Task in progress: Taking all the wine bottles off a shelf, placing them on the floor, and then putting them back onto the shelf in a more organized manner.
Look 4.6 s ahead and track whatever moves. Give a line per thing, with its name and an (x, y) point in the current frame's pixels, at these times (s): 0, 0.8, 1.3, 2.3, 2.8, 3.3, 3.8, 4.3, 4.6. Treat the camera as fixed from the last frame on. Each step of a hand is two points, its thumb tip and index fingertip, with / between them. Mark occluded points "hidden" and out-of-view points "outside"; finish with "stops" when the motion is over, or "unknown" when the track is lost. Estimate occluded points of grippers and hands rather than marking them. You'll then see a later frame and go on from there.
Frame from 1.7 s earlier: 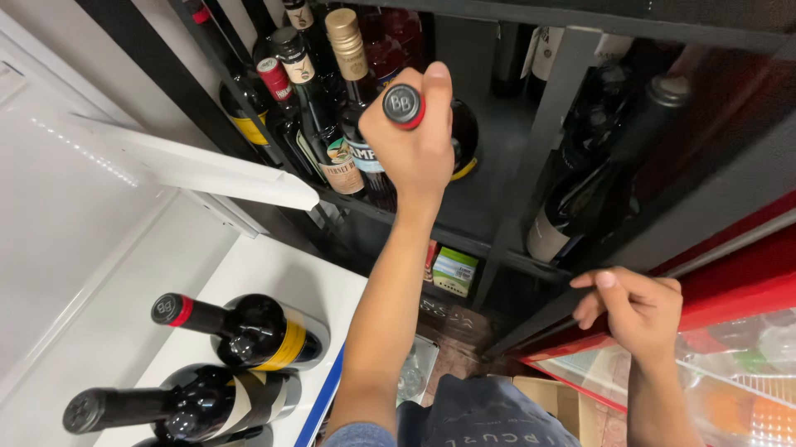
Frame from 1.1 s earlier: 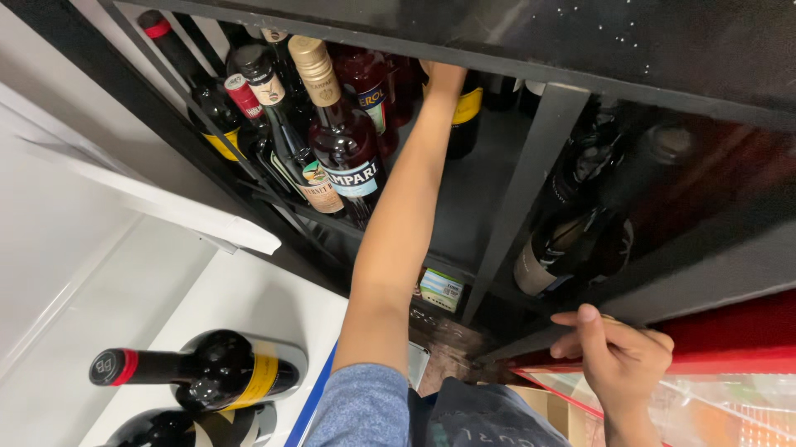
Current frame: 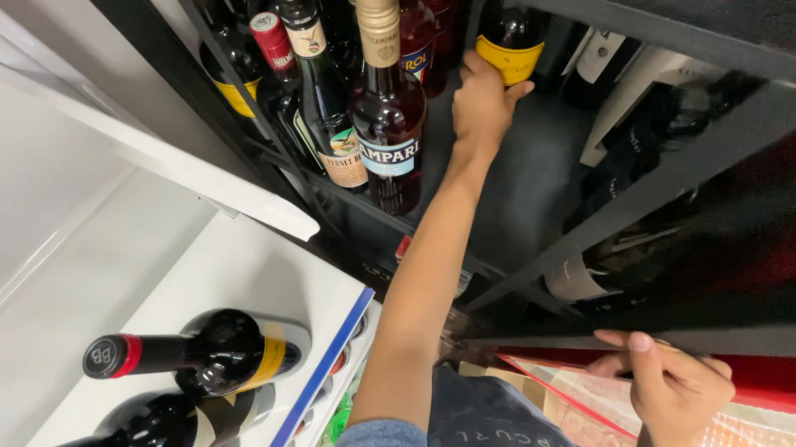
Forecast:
wine bottle with yellow label and red neck band: (511, 43) (504, 40) (499, 22) (495, 35) stops
wine bottle with yellow label and red neck band: (221, 353) (221, 353) (221, 353) (221, 353) (221, 353) (243, 336) (266, 340) (358, 387) (427, 376)
left hand: (536, 88)/(477, 61) (527, 42)/(478, 35) (533, 27)/(476, 21) (438, 372)/(442, 367) outside outside outside outside/(418, 444) outside
right hand: (647, 330)/(602, 354) (648, 347)/(606, 368) (650, 344)/(607, 379) (481, 373)/(465, 392) (326, 409)/(320, 349) (266, 398)/(254, 294) (285, 399)/(278, 295) (376, 385)/(377, 305) (415, 364)/(453, 289)

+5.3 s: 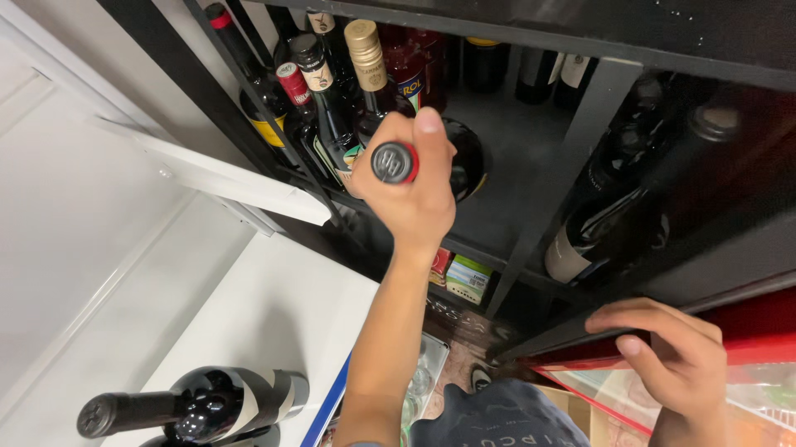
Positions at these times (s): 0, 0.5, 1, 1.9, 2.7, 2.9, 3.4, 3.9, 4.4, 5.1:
wine bottle with yellow label and red neck band: (450, 159) (480, 141) (494, 132) (482, 106) (481, 66) (481, 65) (482, 66) (480, 59) (457, 74) (457, 74)
left hand: (429, 119)/(435, 175) (500, 46)/(472, 82) (503, 37)/(492, 62) (500, 155)/(478, 152) (500, 95)/(475, 84) (499, 90)/(475, 83) (501, 87)/(474, 77) (499, 96)/(482, 86) (465, 305)/(457, 310) outside
right hand: (620, 339)/(601, 328) (648, 296)/(613, 286) (661, 305)/(634, 290) (659, 300)/(625, 283) (661, 315)/(630, 299) (667, 323)/(637, 310) (677, 330)/(642, 315) (674, 317)/(640, 304) (502, 367)/(478, 356) (358, 441)/(349, 446)

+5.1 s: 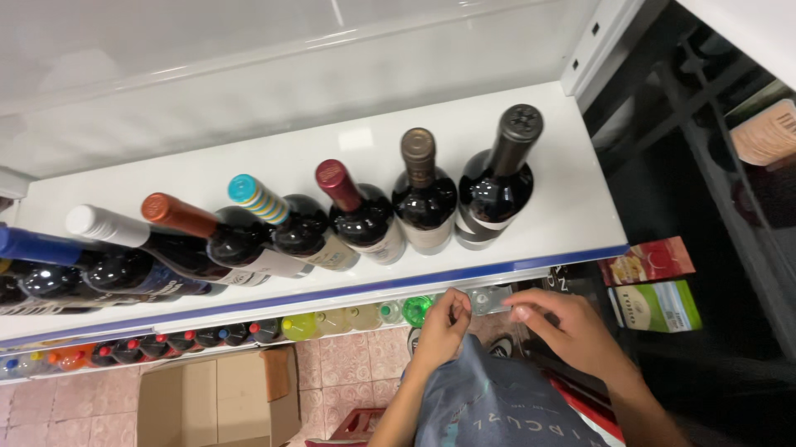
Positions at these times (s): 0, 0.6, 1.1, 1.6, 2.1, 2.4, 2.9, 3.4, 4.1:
wine bottle with black-and-white label and dark grey capsule: (495, 186) (489, 184) (516, 200) (623, 318) outside (776, 396) outside outside outside
left hand: (466, 320)/(468, 319) (421, 318)/(421, 324) (445, 323)/(449, 312) (565, 353)/(568, 267) (689, 369)/(727, 314) (763, 364)/outside (761, 305)/(789, 252) (739, 292)/(787, 253) (735, 285)/(788, 257)
right hand: (524, 316)/(507, 308) (491, 188)/(498, 143) (518, 178)/(516, 169) (653, 338)/(658, 311) (622, 434)/outside (722, 382)/outside outside outside outside

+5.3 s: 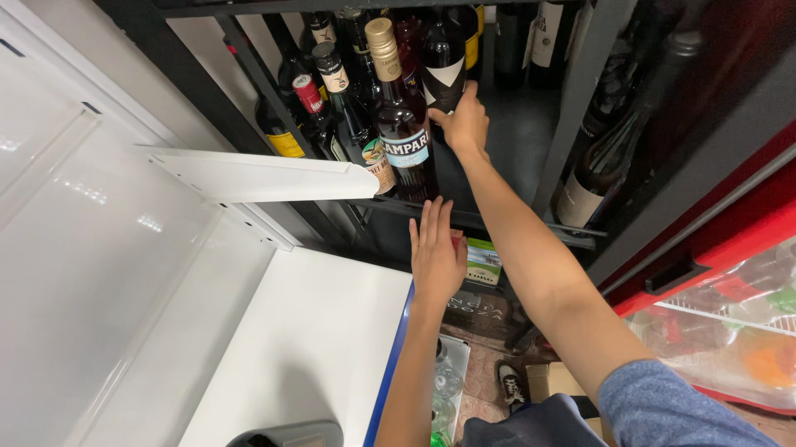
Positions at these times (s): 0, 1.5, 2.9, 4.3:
wine bottle with cream label and brown capsule: (280, 438) (280, 438) (280, 438) (428, 339)
left hand: (462, 245)/(452, 210) (464, 246)/(452, 209) outside/(434, 444) (474, 381)/(410, 363)
right hand: (430, 117)/(466, 85) (424, 108)/(461, 76) (405, 431)/(396, 420) (450, 383)/(392, 318)

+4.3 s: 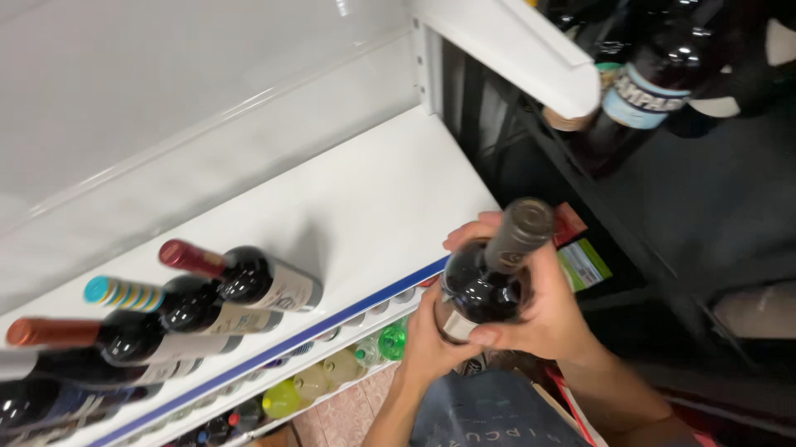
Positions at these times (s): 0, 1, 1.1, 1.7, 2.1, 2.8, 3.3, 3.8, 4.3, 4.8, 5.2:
wine bottle with cream label and brown capsule: (485, 283) (794, 194) (774, 167) (734, 134) (740, 137) (756, 105) (737, 86) (732, 72) (730, 77) stops
left hand: (485, 344)/(448, 285) (538, 336)/(554, 347) (518, 327)/(537, 342) (475, 306)/(499, 331) (486, 307)/(506, 331) (505, 323)/(519, 348) (504, 322)/(518, 347) (507, 323)/(521, 347) (514, 326)/(527, 353) (517, 327)/(530, 354) (521, 329)/(530, 358)
right hand: (481, 333)/(479, 241) outside/(782, 167) outside outside outside (740, 110)/outside (783, 102)/(786, 84) (761, 91)/(760, 75) (759, 98)/(741, 88) (700, 112)/(723, 101) (682, 115)/(725, 98)

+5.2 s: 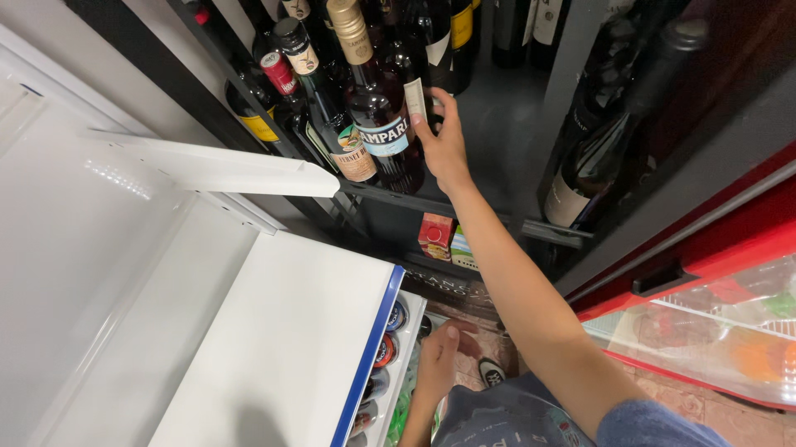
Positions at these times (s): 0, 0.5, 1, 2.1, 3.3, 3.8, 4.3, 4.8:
left hand: (453, 332)/(482, 345) (433, 338)/(464, 342) (403, 366)/(431, 371) outside outside outside outside outside
right hand: (414, 118)/(428, 92) (454, 168)/(448, 153) (421, 357)/(423, 368) outside outside outside outside outside

